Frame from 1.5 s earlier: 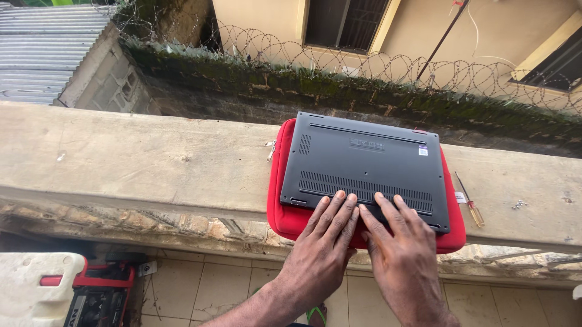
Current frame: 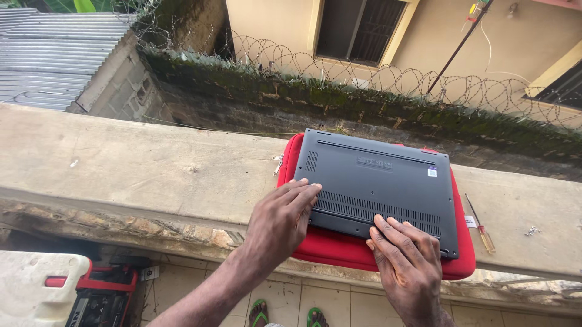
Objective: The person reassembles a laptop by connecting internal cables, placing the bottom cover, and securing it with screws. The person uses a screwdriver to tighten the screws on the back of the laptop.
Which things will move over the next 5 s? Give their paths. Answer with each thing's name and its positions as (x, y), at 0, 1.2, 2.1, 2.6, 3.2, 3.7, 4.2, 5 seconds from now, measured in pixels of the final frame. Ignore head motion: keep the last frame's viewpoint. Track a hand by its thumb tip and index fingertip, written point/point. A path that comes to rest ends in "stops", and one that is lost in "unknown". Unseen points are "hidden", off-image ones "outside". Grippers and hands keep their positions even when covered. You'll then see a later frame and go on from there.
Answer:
small screwdriver with amber and red handle: (480, 227) (480, 227) (480, 227) (480, 227) (473, 216) outside outside (483, 233)
tiny silver screw: hidden hidden hidden hidden hidden hidden (508, 214) (427, 213)
left hand: (311, 203)/(316, 189) (361, 167)/(350, 134) (365, 227)/(374, 184) (387, 225)/(398, 191) (482, 221)/(479, 212) (499, 214)/(491, 212) (501, 216)/(492, 209) (412, 213)/(412, 210)
right hand: (368, 242)/(370, 228) (416, 244)/(428, 234) (406, 246)/(412, 232) (496, 224)/(500, 212) (471, 223)/(473, 215) outside/(579, 235) outside (489, 245)/(489, 230)

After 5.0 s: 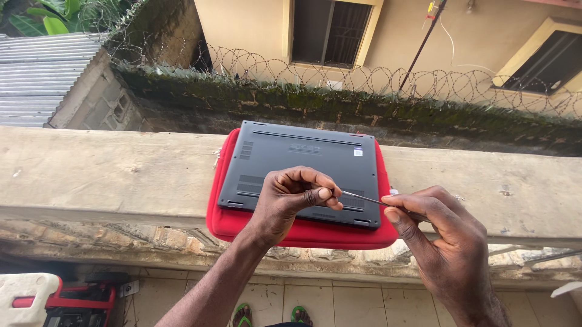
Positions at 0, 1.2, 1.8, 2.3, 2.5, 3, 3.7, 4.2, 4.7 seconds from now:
small screwdriver with amber and red handle: (386, 203) (344, 218) (399, 222) (412, 226) (420, 226) (416, 217) (407, 217) (407, 218) (404, 214)
tiny silver screw: (341, 191) (313, 208) (367, 204) (379, 209) (385, 212) hidden hidden (380, 220) (379, 217)
left hand: (327, 192)/(329, 190) (305, 208)/(304, 195) (363, 204)/(372, 196) (375, 210)/(384, 203) (379, 216)/(388, 208) (379, 218)/(393, 209) (366, 215)/(381, 179) (360, 211)/(368, 204) (349, 187)/(339, 154)
right hand: (390, 214)/(389, 200) (346, 224)/(346, 214) (403, 224)/(396, 218) (413, 229)/(407, 222) (421, 229)/(417, 223) (413, 223)/(411, 213) (404, 219)/(406, 215) (404, 220)/(405, 214) (401, 216)/(401, 210)

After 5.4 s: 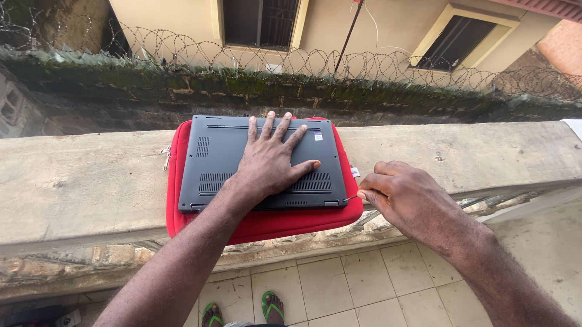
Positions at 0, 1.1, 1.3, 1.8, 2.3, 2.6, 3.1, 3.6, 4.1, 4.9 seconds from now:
small screwdriver with amber and red handle: (365, 193) (336, 172) (340, 182) (345, 182) (348, 180) (348, 183) (340, 183) (341, 176) (343, 182) (343, 180)
left hand: (318, 166)/(302, 129) (317, 166)/(312, 133) (330, 173)/(315, 133) (329, 171)/(322, 133) (330, 170)/(325, 131) (328, 169)/(324, 130) (326, 170)/(320, 132) stops
right hand: (363, 196)/(362, 189) (332, 174)/(338, 159) (327, 180)/(333, 163) (332, 178)/(346, 157) (339, 172)/(352, 157) (344, 178)/(349, 157) (335, 182)/(341, 159) (335, 170)/(342, 146) (335, 180)/(339, 151) (336, 180)/(342, 162)

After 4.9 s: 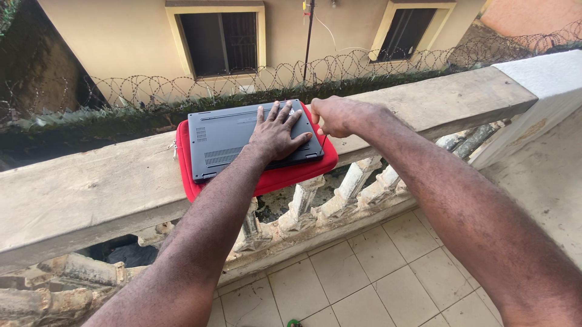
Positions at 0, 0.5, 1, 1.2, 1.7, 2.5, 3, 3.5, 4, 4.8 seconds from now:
small screwdriver with amber and red handle: (325, 135) (324, 135) (321, 137) (321, 135) (323, 135) (340, 153) (358, 147) (401, 134) (396, 128) (380, 119)
right hand: (319, 136)/(320, 122) (319, 137)/(320, 126) (312, 136)/(316, 117) (317, 133)/(316, 120) (319, 134)/(317, 124) (344, 161)/(326, 151) (358, 149)/(353, 139) (400, 134)/(395, 128) (394, 128)/(387, 122) (372, 125)/(373, 124)

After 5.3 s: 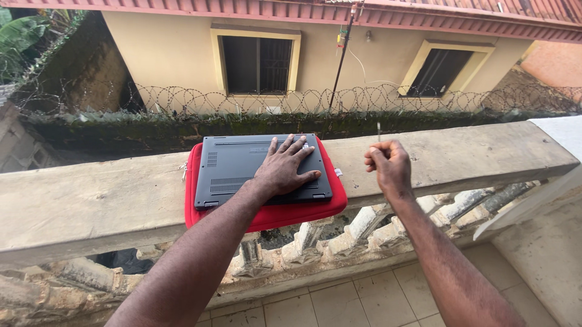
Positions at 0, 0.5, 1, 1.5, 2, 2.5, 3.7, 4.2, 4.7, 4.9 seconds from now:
small screwdriver with amber and red handle: (379, 145) (292, 146) (257, 154) (261, 153) (271, 175) (259, 193) (253, 182) (271, 186) (252, 186) (254, 186)
tiny silver screw: (370, 150) (289, 149) (253, 156) (252, 158) (254, 153) hidden hidden (265, 205) (243, 206) (245, 205)
left hand: (318, 176)/(310, 150) (284, 156)/(289, 146) (248, 159)/(252, 155) (249, 158)/(251, 159) (248, 155)/(252, 151) (244, 156)/(242, 143) (244, 159)/(242, 147) (262, 169)/(246, 141) stops
right hand: (372, 149)/(373, 150) (297, 150)/(293, 148) (259, 155)/(257, 154) (252, 162)/(252, 158) (263, 182)/(265, 180) (255, 203)/(257, 200) (261, 199)/(257, 195) (266, 190)/(264, 188) (249, 190)/(250, 182) (251, 190)/(252, 182)

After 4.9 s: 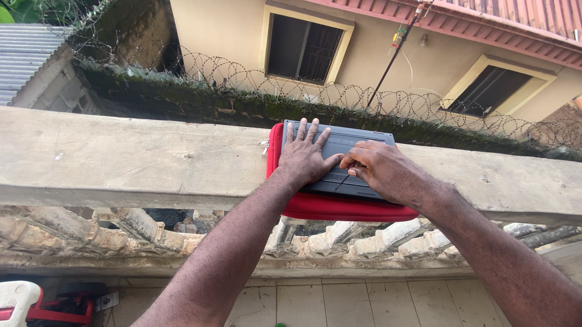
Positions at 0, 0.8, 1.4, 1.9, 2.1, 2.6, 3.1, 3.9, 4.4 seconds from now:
small screwdriver with amber and red handle: (348, 174) (343, 177) (344, 174) (342, 176) (343, 178) (341, 179) (343, 179) (349, 177) (370, 194)
right hand: (347, 177)/(346, 170) (335, 176)/(335, 165) (330, 177)/(333, 154) (329, 170)/(339, 156) (333, 177)/(332, 159) (335, 180)/(333, 161) (339, 178)/(336, 152) (343, 179)/(343, 160) (368, 200)/(381, 177)

